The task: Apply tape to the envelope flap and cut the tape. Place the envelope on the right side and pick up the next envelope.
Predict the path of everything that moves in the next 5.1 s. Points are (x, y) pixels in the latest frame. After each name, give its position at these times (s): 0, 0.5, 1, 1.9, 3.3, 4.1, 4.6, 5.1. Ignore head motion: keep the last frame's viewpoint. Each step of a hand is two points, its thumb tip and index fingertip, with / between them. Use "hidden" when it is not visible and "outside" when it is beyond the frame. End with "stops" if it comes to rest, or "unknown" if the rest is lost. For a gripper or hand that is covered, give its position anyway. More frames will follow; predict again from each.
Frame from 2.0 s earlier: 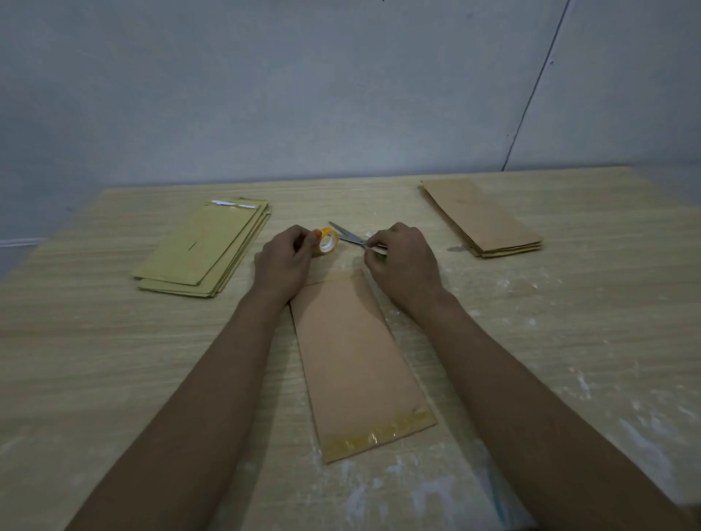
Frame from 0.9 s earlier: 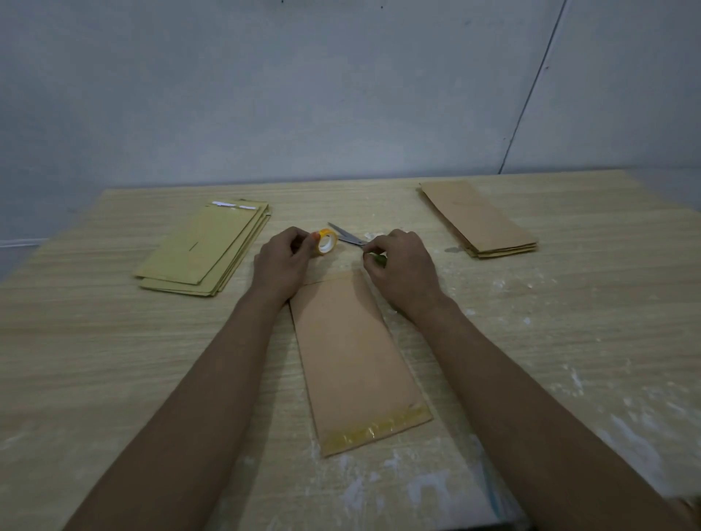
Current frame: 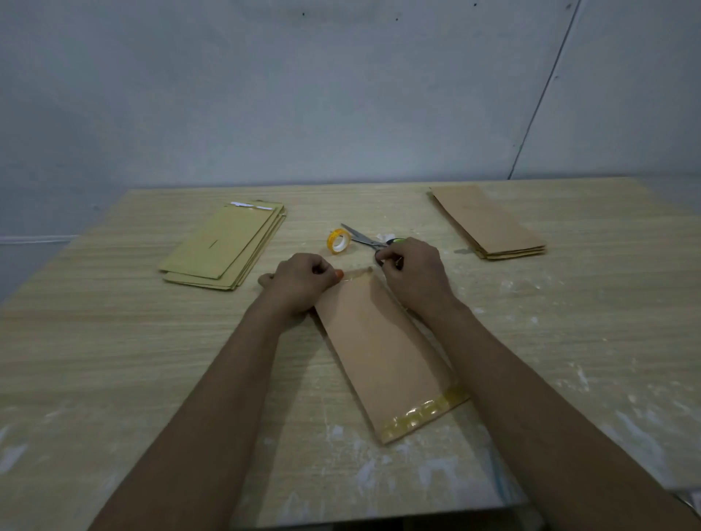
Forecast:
brown paper envelope: (379, 348) (372, 339) (373, 336) (399, 306) (484, 216) (472, 205) (485, 217) (485, 217)
left hand: (340, 270)/(329, 284) (332, 261)/(328, 276) (336, 257)/(336, 270) (347, 219)/(361, 240) (434, 224)/(429, 207) (437, 247)/(425, 231) (415, 239)/(413, 237) (252, 252)/(246, 239)
right hand: (392, 262)/(378, 260) (390, 252)/(377, 245) (373, 247)/(369, 251) (417, 218)/(413, 242) (457, 231)/(501, 213) (452, 214)/(495, 197) (428, 223)/(428, 228) (329, 287)/(331, 288)

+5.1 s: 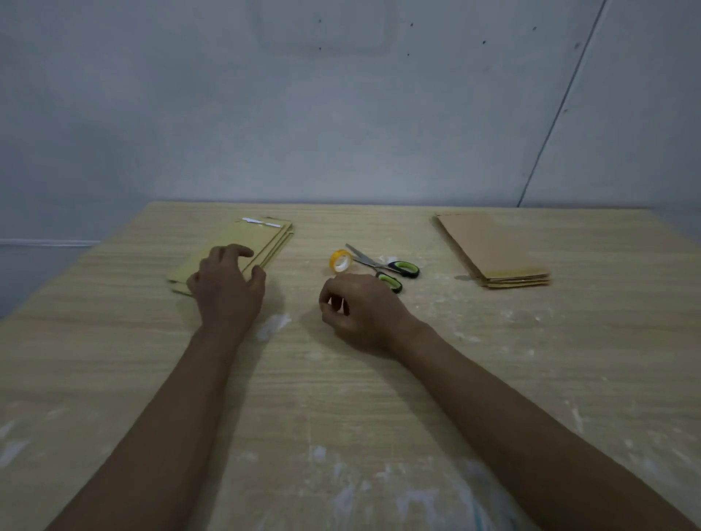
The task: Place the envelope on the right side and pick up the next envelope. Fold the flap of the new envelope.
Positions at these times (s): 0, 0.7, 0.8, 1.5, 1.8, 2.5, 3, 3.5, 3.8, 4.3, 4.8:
yellow paper envelope: (234, 243) (236, 249) (238, 251) (289, 270) (294, 312) (341, 341) (357, 360) (374, 362) (367, 369) (357, 376) (357, 367)
left hand: (254, 268)/(250, 256) (229, 268)/(228, 256) (235, 264)/(228, 248) (316, 275)/(306, 258) (280, 266)/(273, 259) (294, 281)/(291, 283) (320, 281)/(326, 284) (332, 289)/(335, 284) (329, 279)/(332, 277) (334, 282)/(336, 278) (341, 287)/(343, 280)
right hand: (325, 307)/(326, 308) (310, 319)/(306, 317) (311, 318)/(303, 311) (322, 254)/(299, 270) (315, 292)/(310, 288) (349, 314)/(340, 302) (349, 311)/(338, 273) (356, 300)/(353, 273) (356, 301)/(357, 286) (355, 307)/(361, 300) (358, 303)/(365, 295)

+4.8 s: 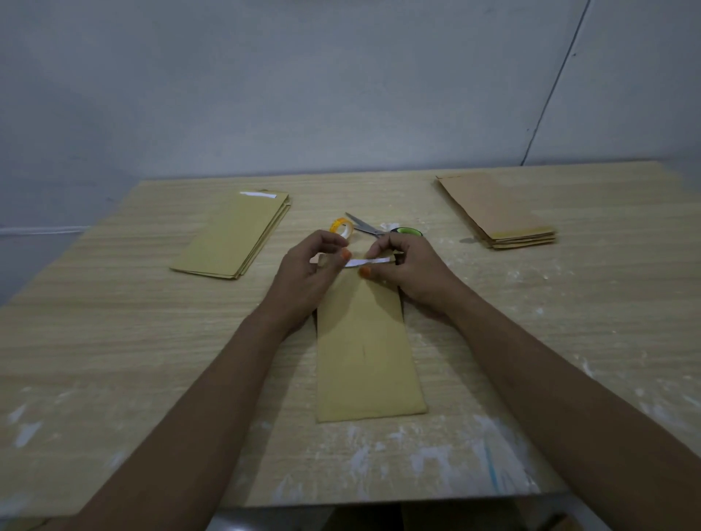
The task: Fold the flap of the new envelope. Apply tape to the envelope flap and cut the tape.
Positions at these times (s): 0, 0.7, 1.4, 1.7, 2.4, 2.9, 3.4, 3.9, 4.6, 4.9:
left hand: (345, 254)/(346, 247) (346, 260)/(346, 262) (352, 268)/(351, 269) (357, 270)/(352, 266) (348, 263)/(347, 268) (343, 255)/(333, 221) (340, 249)/(355, 260) (356, 276)/(348, 269) (338, 247)/(336, 224) (347, 233)/(338, 221)
right hand: (363, 270)/(370, 261) (363, 270)/(370, 262) (363, 265)/(373, 269) (360, 271)/(374, 266) (363, 267)/(376, 264) (373, 256)/(365, 243) (377, 263)/(364, 259) (360, 277)/(362, 267) (375, 275)/(359, 252) (369, 273)/(359, 271)

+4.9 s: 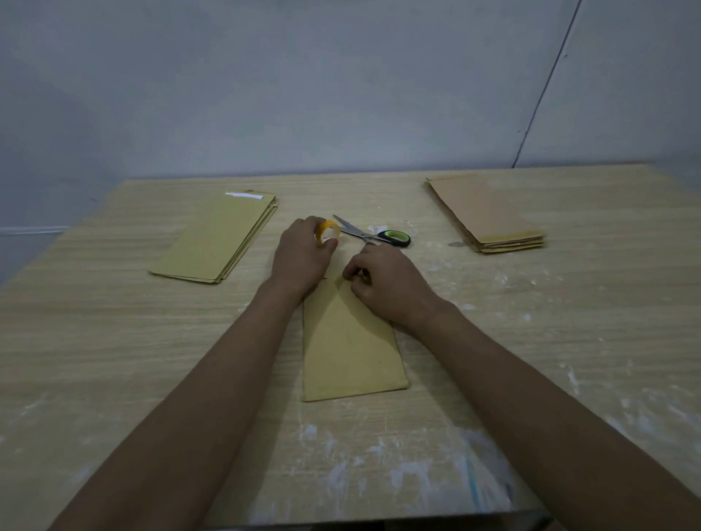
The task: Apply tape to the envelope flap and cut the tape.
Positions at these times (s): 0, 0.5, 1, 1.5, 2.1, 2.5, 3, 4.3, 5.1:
small orange tape roll: (328, 232) (349, 246) (350, 252) (354, 256) (352, 260) (354, 258) (364, 254) stops
green and black scissors: (369, 237) (366, 233) (366, 235) (366, 234) (366, 235) (363, 236) (360, 236) (355, 241) (355, 241)
left hand: (333, 235)/(324, 223) (343, 247)/(347, 244) (348, 254)/(347, 255) (355, 266)/(349, 261) (352, 266)/(356, 259) (354, 265)/(356, 263) (362, 259)/(360, 258) (366, 260)/(366, 257) (360, 259)/(365, 251)
right hand: (355, 277)/(344, 275) (362, 269)/(366, 258) (368, 263)/(363, 249) (363, 261)/(362, 245) (361, 260)/(359, 262) (362, 257)/(360, 262) (368, 245)/(365, 259) (367, 245)/(363, 248) (373, 242)/(369, 250)

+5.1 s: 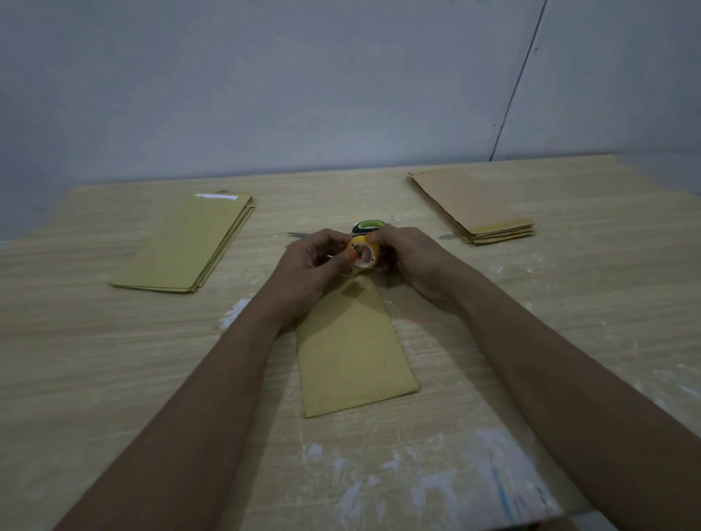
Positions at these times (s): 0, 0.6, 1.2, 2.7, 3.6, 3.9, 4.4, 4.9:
right hand: (365, 237)/(361, 246) (367, 237)/(358, 250) (367, 242)/(355, 249) (370, 240)/(370, 255) (366, 244)/(357, 255) (366, 245)/(353, 255) (363, 245)/(358, 259) (357, 249)/(357, 265)

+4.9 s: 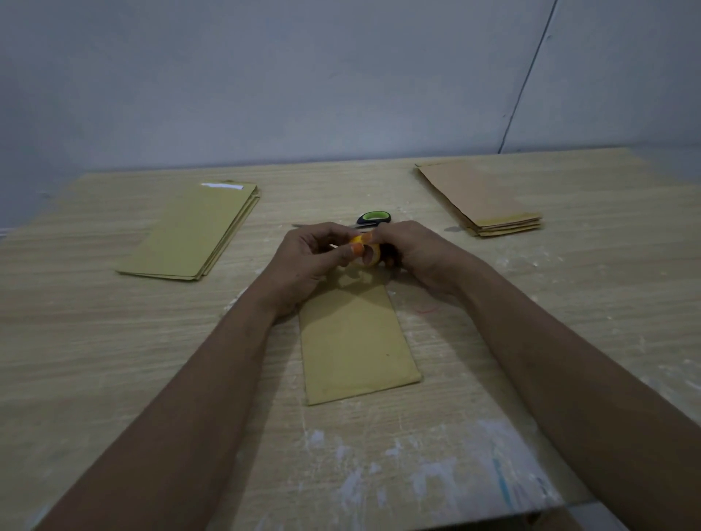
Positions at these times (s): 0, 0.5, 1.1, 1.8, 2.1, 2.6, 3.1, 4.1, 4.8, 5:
small orange tape roll: (365, 250) (364, 243) (358, 241) (346, 247) (338, 250) (334, 244) (325, 241) (327, 244) stops
left hand: (358, 249)/(364, 237) (357, 245)/(360, 234) (358, 246)/(357, 235) (353, 241)/(349, 240) (357, 249)/(349, 249) (355, 245)/(345, 244) (347, 247)/(334, 236) (345, 251)/(330, 236) stops
right hand: (362, 240)/(362, 255) (369, 214)/(364, 231) (373, 231)/(372, 236) (368, 246)/(386, 223) (374, 257)/(390, 228) (372, 251)/(389, 227) (367, 254)/(384, 230) (374, 255)/(387, 234) (366, 256)/(387, 228) (388, 233)/(392, 221)

